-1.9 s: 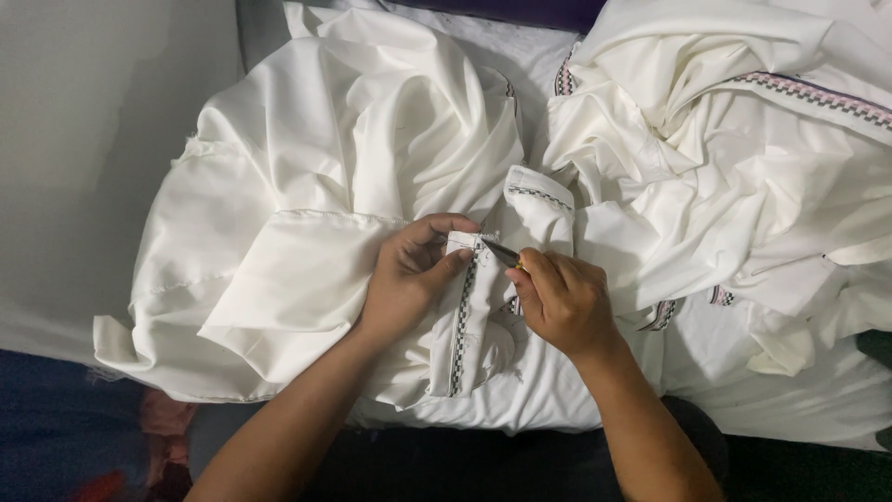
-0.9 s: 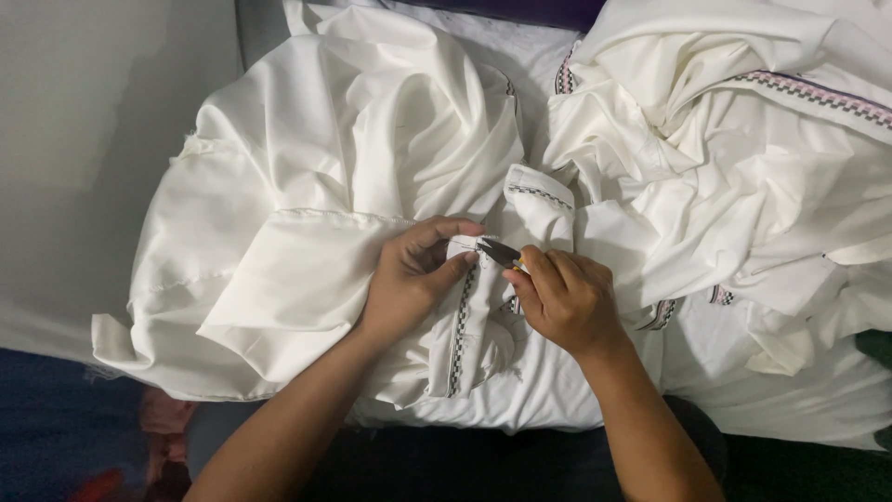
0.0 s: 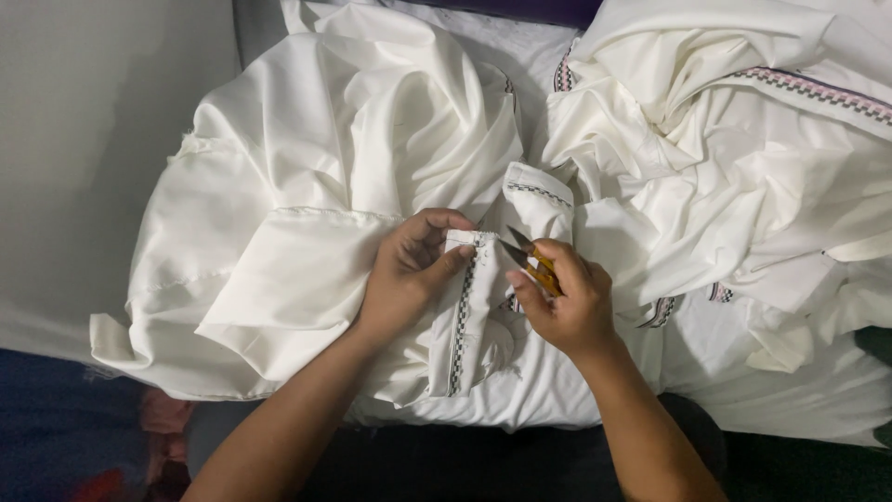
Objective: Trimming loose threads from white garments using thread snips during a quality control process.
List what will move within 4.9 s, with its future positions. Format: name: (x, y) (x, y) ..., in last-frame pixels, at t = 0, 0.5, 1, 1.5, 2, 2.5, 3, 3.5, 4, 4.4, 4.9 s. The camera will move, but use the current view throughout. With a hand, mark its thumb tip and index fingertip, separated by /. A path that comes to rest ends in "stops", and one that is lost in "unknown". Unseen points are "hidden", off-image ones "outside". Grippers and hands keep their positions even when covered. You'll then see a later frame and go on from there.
yellow thread snips: (535, 265) (549, 271) (557, 254) (555, 254) (572, 249) (552, 250) (528, 268) (554, 253) (568, 254) (563, 267) (558, 261)
left hand: (475, 251)/(474, 223) (478, 266)/(484, 233) (483, 256)/(487, 232) (453, 232)/(466, 248) (478, 241)/(479, 243) (506, 287)/(514, 259) (478, 270)/(515, 254) (503, 282)/(499, 228) (496, 265)/(500, 247) (492, 258)/(503, 255) (496, 267)/(498, 262)
right hand: (512, 271)/(530, 250) (534, 260)/(535, 261) (529, 255)/(537, 235) (525, 253)/(525, 254) (547, 252)/(538, 258) (522, 271)/(526, 247) (486, 295)/(505, 270) (513, 274)/(519, 254) (527, 258)/(537, 244) (534, 252)/(532, 250) (529, 258)/(522, 263)

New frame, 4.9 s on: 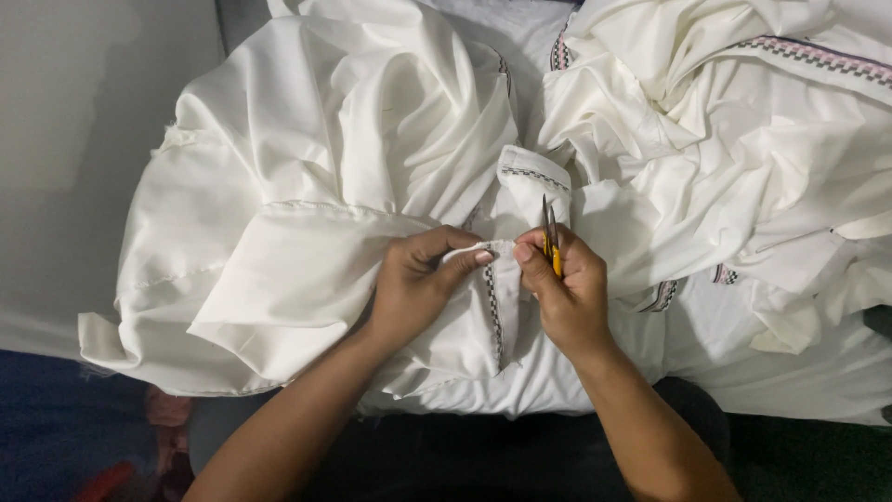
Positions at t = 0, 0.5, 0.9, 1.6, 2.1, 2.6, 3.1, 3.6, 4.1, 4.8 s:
yellow thread snips: (552, 245) (524, 263) (547, 258) (599, 218) (539, 260) (596, 245) (706, 209) (691, 249) (649, 281) (520, 307)
left hand: (487, 253)/(490, 248) (440, 209)/(454, 240) (478, 242)/(475, 221) (425, 204)/(425, 182) (412, 198)/(414, 183) (393, 193)/(395, 174) (396, 198)/(365, 166) (491, 269)/(493, 242) (490, 248)/(494, 246) (470, 236)/(475, 245)
right hand: (522, 243)/(515, 248) (491, 271)/(502, 258) (512, 247)/(523, 238) (576, 228)/(564, 235) (504, 267)/(511, 262) (560, 264)/(571, 273) (665, 234)/(669, 247) (646, 277)/(646, 296) (612, 305)/(593, 314) (529, 278)/(493, 311)

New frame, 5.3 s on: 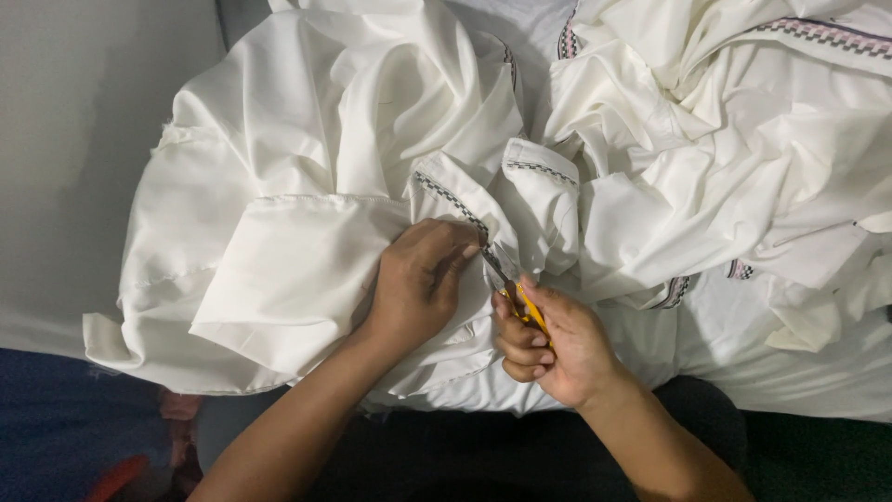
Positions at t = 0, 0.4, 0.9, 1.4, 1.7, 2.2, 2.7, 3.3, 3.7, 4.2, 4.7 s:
yellow thread snips: (520, 297) (515, 293) (596, 247) (556, 254) (538, 269) (647, 236) (570, 256) (595, 239) (569, 280) (687, 232) (575, 269)
left hand: (479, 239)/(482, 245) (480, 239)/(484, 245) (486, 282)/(489, 301) (500, 304)/(497, 273) (483, 300)/(508, 250) (484, 281)/(487, 260) (529, 345)/(527, 267) (466, 228)/(466, 226) (498, 260)/(489, 292) (487, 240)/(504, 230) (503, 271)/(511, 254)
right hand: (526, 275)/(499, 309) (521, 274)/(499, 304) (611, 231)/(570, 252) (526, 266)/(525, 262) (507, 277)/(511, 261) (608, 238)/(609, 266) (535, 272)/(545, 265) (566, 238)/(564, 243) (524, 260)/(541, 246) (658, 224)/(644, 250) (539, 267)/(542, 275)

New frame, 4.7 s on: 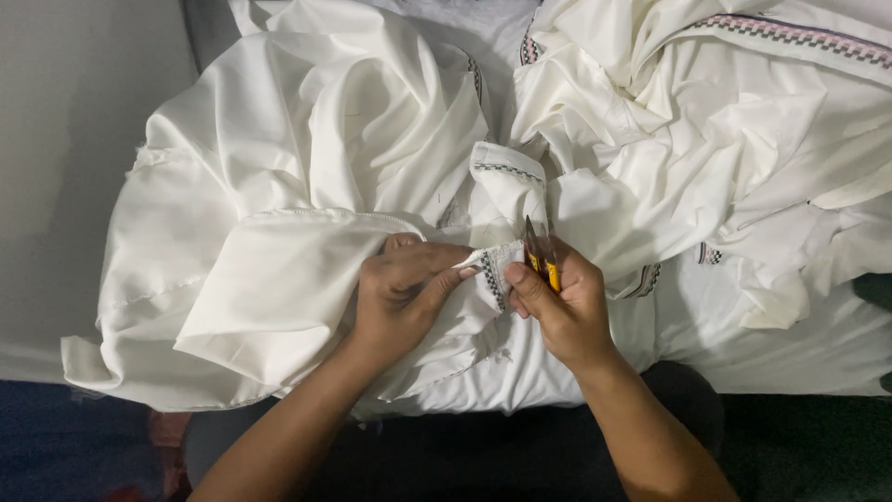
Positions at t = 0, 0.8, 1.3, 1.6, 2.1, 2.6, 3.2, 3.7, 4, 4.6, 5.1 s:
yellow thread snips: (542, 262) (532, 268) (540, 260) (558, 271) (558, 279) (564, 275) (549, 286) (544, 273) (504, 323) (502, 315) (507, 311)
left hand: (472, 268)/(478, 251) (448, 253)/(459, 261) (477, 271)/(470, 275) (467, 278)/(456, 310) (489, 288)/(478, 258) (457, 261)/(459, 265) (480, 270)/(479, 273) (479, 270)/(472, 268) (460, 264)/(457, 264) (469, 270)/(463, 266) (469, 270)/(464, 265)
right hand: (508, 262)/(512, 271) (506, 268)/(512, 284) (520, 268)/(513, 271) (511, 279)/(522, 268) (520, 273)/(531, 264) (519, 270)/(528, 265) (513, 275)/(522, 274) (522, 275)/(516, 274) (520, 306)/(478, 337) (512, 296)/(476, 329) (517, 289)/(487, 318)

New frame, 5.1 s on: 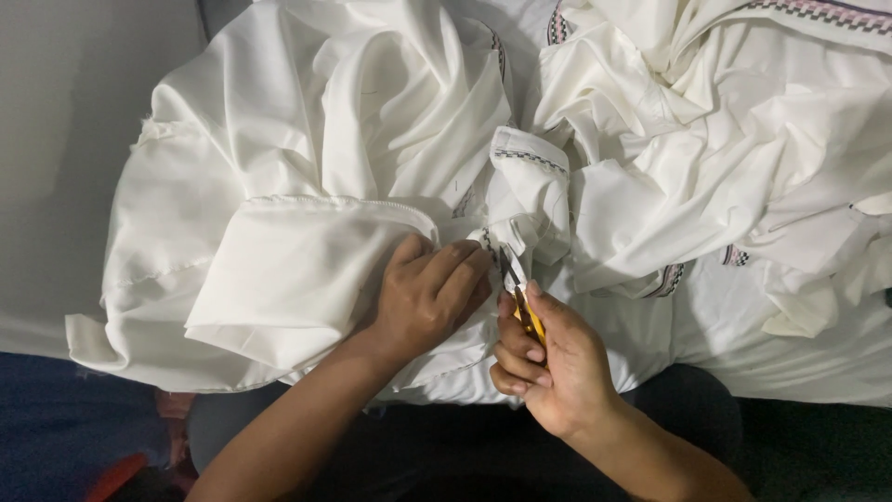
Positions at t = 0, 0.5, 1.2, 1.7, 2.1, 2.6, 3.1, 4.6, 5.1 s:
yellow thread snips: (523, 305) (520, 301) (528, 289) (519, 290) (518, 292) (517, 291) (513, 291) (510, 287) (513, 284)
left hand: (486, 262)/(482, 257) (491, 263)/(483, 257) (478, 256)/(473, 243) (489, 261)/(483, 226) (472, 259)/(481, 231) (468, 255)/(477, 231) (464, 252)/(476, 233) (462, 251)/(472, 232) (466, 257)/(472, 231)
right hand: (535, 283)/(502, 311) (533, 279)/(502, 307) (537, 274)/(512, 300) (526, 275)/(502, 302) (529, 274)/(500, 303) (527, 275)/(503, 302) (522, 275)/(496, 301) (517, 268)/(491, 292) (521, 265)/(497, 289)

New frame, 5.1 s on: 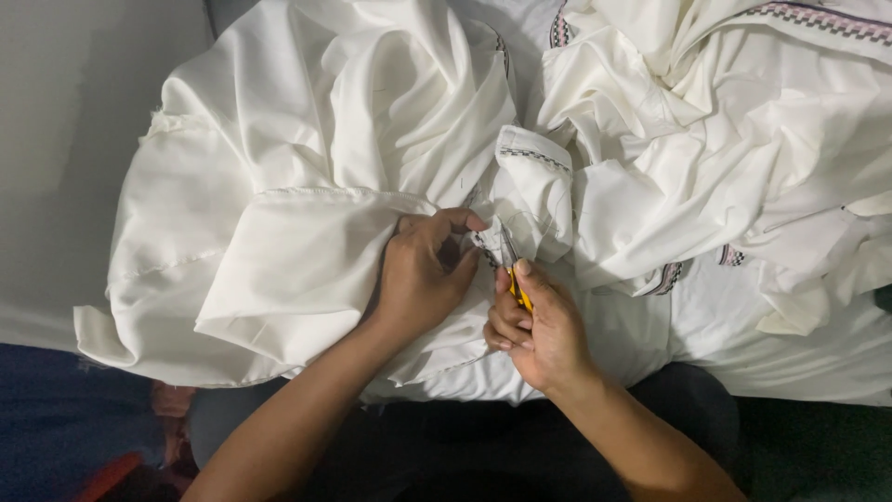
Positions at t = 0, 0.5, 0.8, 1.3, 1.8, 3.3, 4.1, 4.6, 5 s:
yellow thread snips: (516, 280) (517, 283) (512, 290) (509, 282) (508, 280) (561, 255) (578, 252) (570, 250) (565, 249)
left hand: (470, 254)/(476, 228) (477, 252)/(480, 220) (476, 241)/(482, 214) (477, 240)/(482, 215) (477, 238)/(481, 216) (494, 256)/(504, 224) (500, 248)/(502, 243) (490, 250)/(505, 256) (489, 244)/(504, 251)
right hand: (524, 262)/(499, 285) (529, 265)/(498, 286) (525, 267)/(494, 292) (518, 266)/(495, 294) (517, 266)/(491, 292) (531, 254)/(530, 258) (541, 252)/(534, 254) (530, 253)/(532, 239) (527, 255)/(532, 249)

